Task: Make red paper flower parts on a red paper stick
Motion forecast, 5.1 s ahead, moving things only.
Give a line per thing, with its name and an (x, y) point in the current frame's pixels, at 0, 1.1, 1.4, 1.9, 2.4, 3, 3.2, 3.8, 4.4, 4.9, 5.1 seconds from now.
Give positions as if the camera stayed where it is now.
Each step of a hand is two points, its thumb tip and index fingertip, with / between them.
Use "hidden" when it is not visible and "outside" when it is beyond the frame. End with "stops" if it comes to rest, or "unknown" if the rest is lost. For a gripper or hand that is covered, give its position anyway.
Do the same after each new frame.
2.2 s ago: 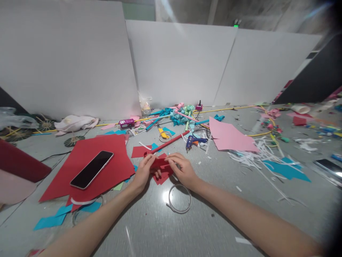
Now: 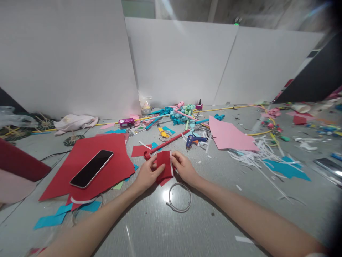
folded red paper strip: (164, 164) (164, 173) (166, 175) (166, 178) (167, 180) (167, 180) (167, 180) (167, 177) (168, 171) (175, 162) (174, 164)
white tape backing strip: (172, 165) hidden hidden hidden hidden hidden hidden hidden hidden (182, 167) (181, 166)
left hand: (165, 165)/(165, 158) (163, 163)/(165, 168) (163, 166)/(165, 170) (164, 168)/(166, 173) (165, 170)/(166, 175) (164, 170)/(167, 174) (164, 170)/(166, 173) (163, 168)/(163, 175) (159, 162)/(163, 162) (161, 169)/(165, 166) (170, 178)/(171, 180)
right hand: (171, 156)/(170, 161) (169, 167)/(163, 163) (168, 167)/(163, 165) (168, 168)/(163, 168) (168, 169)/(164, 170) (168, 169)/(165, 170) (168, 168)/(166, 170) (170, 165)/(167, 167) (170, 160)/(170, 162) (182, 149)/(181, 152) (180, 150)/(180, 153)

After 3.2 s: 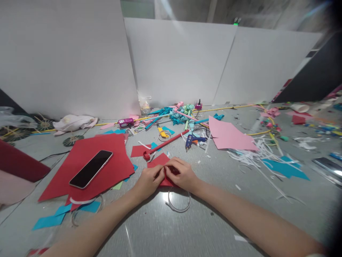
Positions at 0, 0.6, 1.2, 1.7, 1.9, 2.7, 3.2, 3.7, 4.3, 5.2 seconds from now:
folded red paper strip: (166, 180) (167, 177) (167, 171) (174, 162) (173, 164) (162, 156) (162, 157) (156, 155) (155, 155) (158, 157)
white tape backing strip: hidden hidden hidden (181, 166) (180, 166) (169, 153) (168, 154) (163, 152) (162, 152) (160, 154)
left hand: (163, 170)/(166, 173) (162, 168)/(163, 175) (158, 162)/(163, 162) (160, 169)/(164, 166) (169, 178)/(170, 180) (162, 163)/(162, 166) (167, 168)/(167, 171) (163, 164)/(163, 165) (164, 165)/(163, 165) (164, 167)/(164, 167)
right hand: (168, 168)/(165, 170) (169, 165)/(166, 167) (169, 160)/(169, 162) (181, 149)/(181, 152) (179, 150)/(179, 153) (168, 158)/(170, 165) (168, 160)/(167, 164) (166, 163)/(166, 169) (167, 166)/(166, 165) (166, 167)/(163, 168)

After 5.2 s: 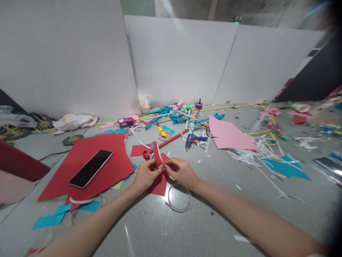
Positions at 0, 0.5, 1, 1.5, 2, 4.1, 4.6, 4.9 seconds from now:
folded red paper strip: (158, 156) (159, 157) (160, 155) (164, 158) (178, 168) (171, 163) stops
white tape backing strip: (160, 153) (161, 155) (176, 147) (216, 134) hidden hidden hidden hidden
left hand: (164, 166)/(164, 166) (165, 167)/(165, 166) (159, 164)/(155, 166) (163, 168)/(161, 168) (172, 179)/(167, 177) unknown
right hand: (166, 167)/(163, 167) (167, 167)/(165, 168) (178, 151)/(177, 153) (206, 136)/(202, 126) (185, 185)/(169, 157) (175, 167)/(171, 166) (176, 166)/(171, 164) (174, 170)/(170, 168)

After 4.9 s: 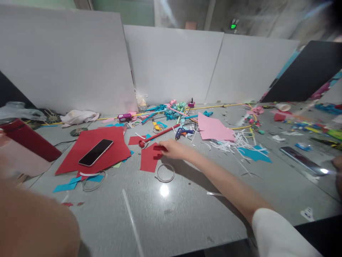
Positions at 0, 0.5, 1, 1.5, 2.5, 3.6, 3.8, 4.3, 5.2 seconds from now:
right hand: (162, 152)/(159, 152) (161, 154)/(156, 153) (160, 157)/(154, 145) (159, 156)/(158, 141) (160, 145)/(160, 146) (162, 142)/(160, 149) (160, 144)/(157, 151) stops

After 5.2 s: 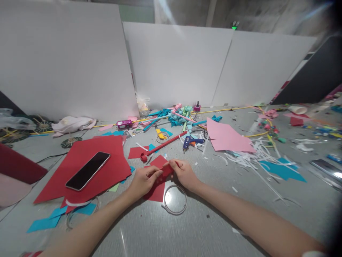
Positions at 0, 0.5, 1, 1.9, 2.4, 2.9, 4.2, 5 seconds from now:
folded red paper strip: (165, 171) (164, 169) (165, 170) (165, 163) (165, 165) (152, 157) (159, 169) (158, 174)
thin white tape roll: (175, 200) (175, 200) (175, 200) (175, 200) (175, 200) (175, 200) (170, 172) (171, 170)
left hand: (161, 171)/(162, 178) (160, 167)/(160, 175) (161, 169)/(161, 177) (166, 173)/(164, 179) (164, 174)/(162, 180) (151, 162)/(145, 174) (156, 168)/(159, 163) (159, 172)/(162, 171)
right hand: (170, 160)/(163, 168) (170, 160)/(168, 173) (168, 162)/(170, 173) (164, 168)/(167, 174) (172, 159)/(170, 169) (173, 164)/(175, 174) (166, 177)/(163, 177) (166, 174)/(164, 174)

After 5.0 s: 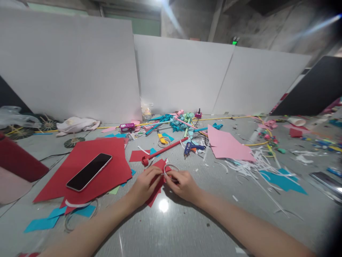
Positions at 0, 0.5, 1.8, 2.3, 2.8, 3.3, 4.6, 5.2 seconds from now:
left hand: (160, 176)/(164, 175) (161, 177)/(164, 176) (161, 178)/(165, 175) (162, 178)/(166, 176) (162, 181)/(167, 177) (158, 173)/(159, 177) (149, 164)/(150, 166) (148, 164)/(149, 167)
right hand: (167, 178)/(165, 179) (166, 177)/(165, 175) (167, 176)/(168, 176) (167, 177)/(167, 177) (167, 177)/(167, 178) (166, 178)/(164, 172) stops

